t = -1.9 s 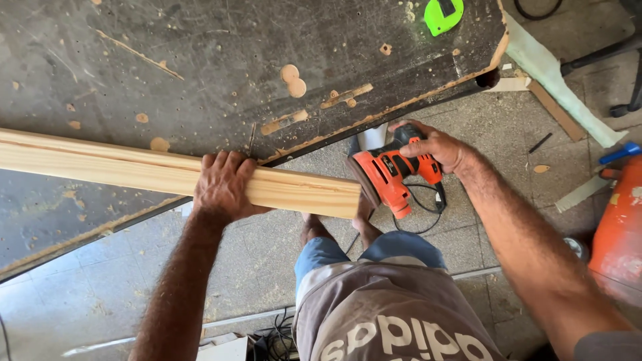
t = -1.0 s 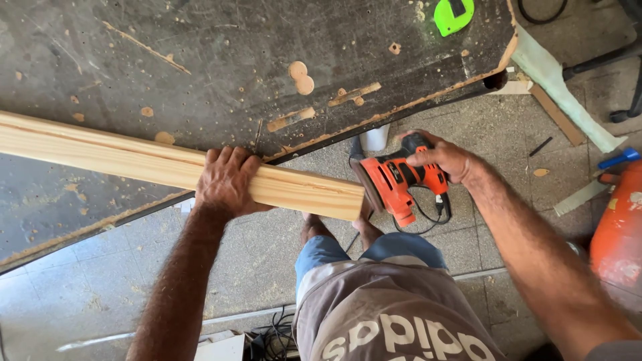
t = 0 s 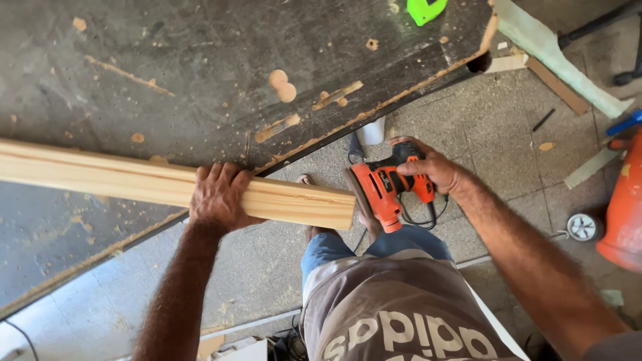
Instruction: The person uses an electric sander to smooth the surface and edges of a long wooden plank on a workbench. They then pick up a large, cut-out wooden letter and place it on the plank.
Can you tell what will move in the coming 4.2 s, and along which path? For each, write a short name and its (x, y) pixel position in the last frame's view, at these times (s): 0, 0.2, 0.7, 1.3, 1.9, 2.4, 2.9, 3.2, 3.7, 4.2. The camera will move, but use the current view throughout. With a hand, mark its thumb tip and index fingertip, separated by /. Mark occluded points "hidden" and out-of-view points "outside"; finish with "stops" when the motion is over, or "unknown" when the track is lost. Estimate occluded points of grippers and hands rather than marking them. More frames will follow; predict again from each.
orange and black electric sander: (388, 183) (388, 190) (382, 212) (384, 209) (384, 206) (383, 203) (384, 195) (385, 194) (394, 163) (289, 46)
long pine wooden plank: (169, 185) (169, 183) (171, 180) (172, 178) (174, 177) (171, 173) (171, 170) (169, 168) (148, 168) (116, 165)
left hand: (264, 221)/(248, 181) (263, 220)/(248, 180) (264, 214)/(247, 177) (262, 207)/(245, 172) (261, 205)/(244, 170) (260, 203)/(242, 168) (259, 199)/(241, 164) (260, 200)/(241, 163) (261, 201)/(242, 163) (269, 201)/(247, 159)
right hand: (398, 173)/(392, 143) (400, 181)/(397, 153) (398, 196)/(391, 187) (399, 205)/(406, 178) (398, 199)/(404, 173) (399, 194)/(404, 171) (409, 184)/(411, 162) (411, 179)/(410, 163) (408, 153)/(418, 121) (272, 52)/outside

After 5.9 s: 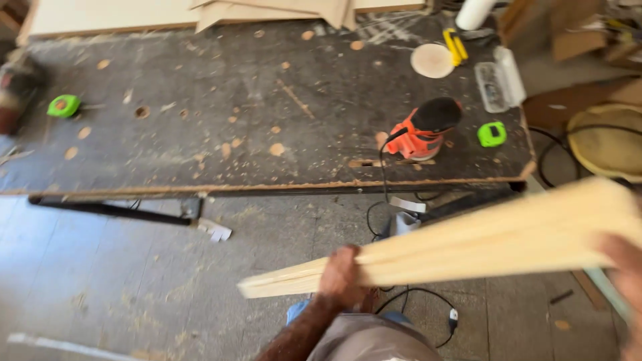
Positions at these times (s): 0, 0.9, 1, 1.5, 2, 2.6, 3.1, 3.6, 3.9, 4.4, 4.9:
orange and black electric sander: (421, 130) (421, 130) (414, 135) (432, 145) (482, 112) (406, 142) (388, 134) (385, 125) (381, 121) (373, 112) (363, 115)
long pine wooden plank: (421, 256) (323, 188) (330, 179) (356, 176) (344, 170) (306, 187) (301, 184) (295, 185) (294, 184) (291, 184) (289, 186)
left hand: (366, 285)/(360, 254) (341, 201)/(306, 162) (349, 195)/(314, 155) (371, 191)/(348, 157) (375, 183)/(345, 154) (378, 191)/(340, 166) (372, 189)/(338, 164) (368, 183)/(338, 154) (369, 184)/(335, 158) (362, 180)/(335, 151) (362, 182)/(336, 141)

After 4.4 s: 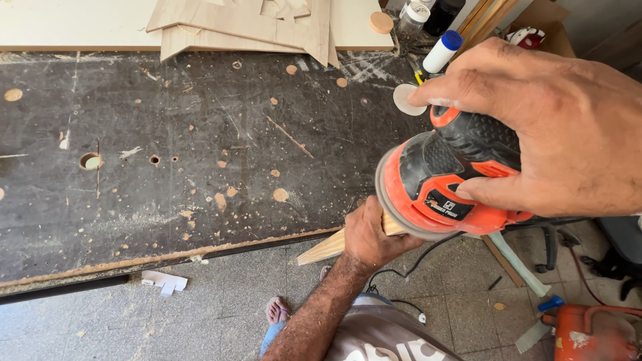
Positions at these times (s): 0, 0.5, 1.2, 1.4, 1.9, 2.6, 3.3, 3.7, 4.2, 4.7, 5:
orange and black electric sander: (451, 172) (439, 174) (476, 195) (484, 191) (496, 189) (511, 188) (471, 173) (462, 164) (450, 159) (449, 171) (445, 148)
long pine wooden plank: (341, 241) (338, 243) (377, 217) (383, 215) (390, 216) (392, 218) (391, 218) (389, 219) (383, 218) (378, 214) (377, 208)
left hand: (423, 232)/(387, 203) (422, 233)/(387, 193) (417, 233)/(382, 205) (418, 231)/(384, 204) (425, 231)/(388, 208) (432, 235)/(396, 203) (427, 229)/(392, 204) (424, 224)/(388, 205) (418, 224)/(383, 206) (420, 229)/(377, 207) (416, 220)/(375, 195)
right hand: (464, 189)/(415, 97) (455, 182)/(411, 101) (492, 214)/(451, 133) (505, 205)/(468, 123) (520, 201)/(479, 119) (539, 210)/(497, 119) (488, 193)/(452, 85) (473, 178)/(438, 75) (463, 168)/(425, 66) (461, 189)/(427, 82) (453, 165)/(420, 58)

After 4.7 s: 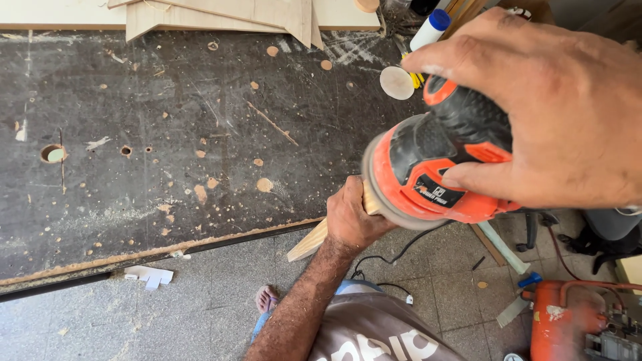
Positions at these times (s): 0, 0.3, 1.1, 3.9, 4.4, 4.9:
orange and black electric sander: (438, 158) (434, 133) (418, 161) (461, 190) (460, 199) (468, 179)
long pine wooden plank: (365, 203) (364, 196) (313, 236) hidden hidden (324, 208)
left hand: (408, 216)/(363, 195) (403, 207)/(361, 183) (389, 204)/(353, 186) unknown
right hand: (450, 177)/(414, 61) (442, 151)/(407, 33) (432, 189)/(380, 77) (455, 179)/(421, 110) (444, 191)/(426, 111) (464, 163)/(443, 86)

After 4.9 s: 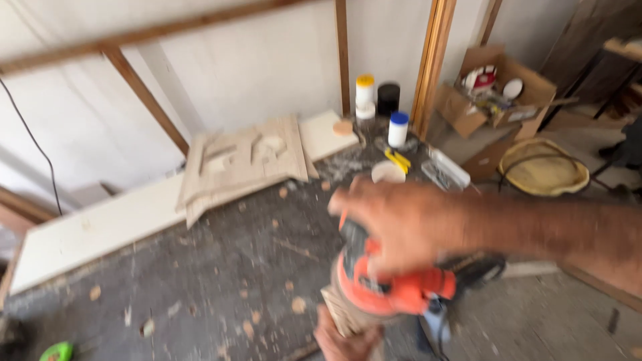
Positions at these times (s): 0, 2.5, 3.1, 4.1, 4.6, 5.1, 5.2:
orange and black electric sander: (381, 276) hidden hidden (386, 208) (345, 276) stops
long pine wooden plank: (346, 316) (468, 358) (323, 299) (351, 303) stops
left hand: (382, 323)/(326, 304) outside/(290, 351) (353, 319)/(322, 300) (379, 308)/(332, 283) (384, 296)/(345, 296) stops
right hand: (368, 267)/(340, 216) outside/(430, 343) (368, 265)/(375, 252) (410, 216)/(377, 157) (346, 266)/(298, 226) (345, 266)/(289, 224) (345, 264)/(292, 224)

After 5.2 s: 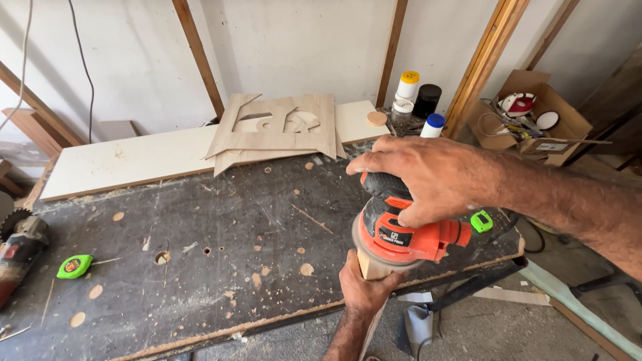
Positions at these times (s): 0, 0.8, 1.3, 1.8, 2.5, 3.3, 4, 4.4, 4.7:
orange and black electric sander: (398, 223) (403, 213) (396, 218) (403, 197) (383, 211) (425, 250) (405, 238) (381, 237) (373, 246)
long pine wooden plank: (373, 271) (371, 260) (380, 285) (376, 259) (380, 282) (380, 291) (369, 278) (375, 282) (370, 285)
left hand: (405, 270)/(365, 264) (403, 261)/(351, 237) (394, 252)/(352, 230) (396, 248)/(362, 243) (406, 265)/(365, 245) (410, 284)/(368, 277) (403, 279)/(360, 262) (407, 279)/(360, 256) (396, 279)/(359, 256)
right hand: (399, 214)/(354, 172) (397, 215)/(355, 152) (391, 217)/(347, 169) (397, 204)/(380, 145) (378, 218)/(357, 160) (425, 256)/(390, 187) (403, 237)/(374, 178) (373, 237)/(345, 172) (366, 249)/(337, 177)

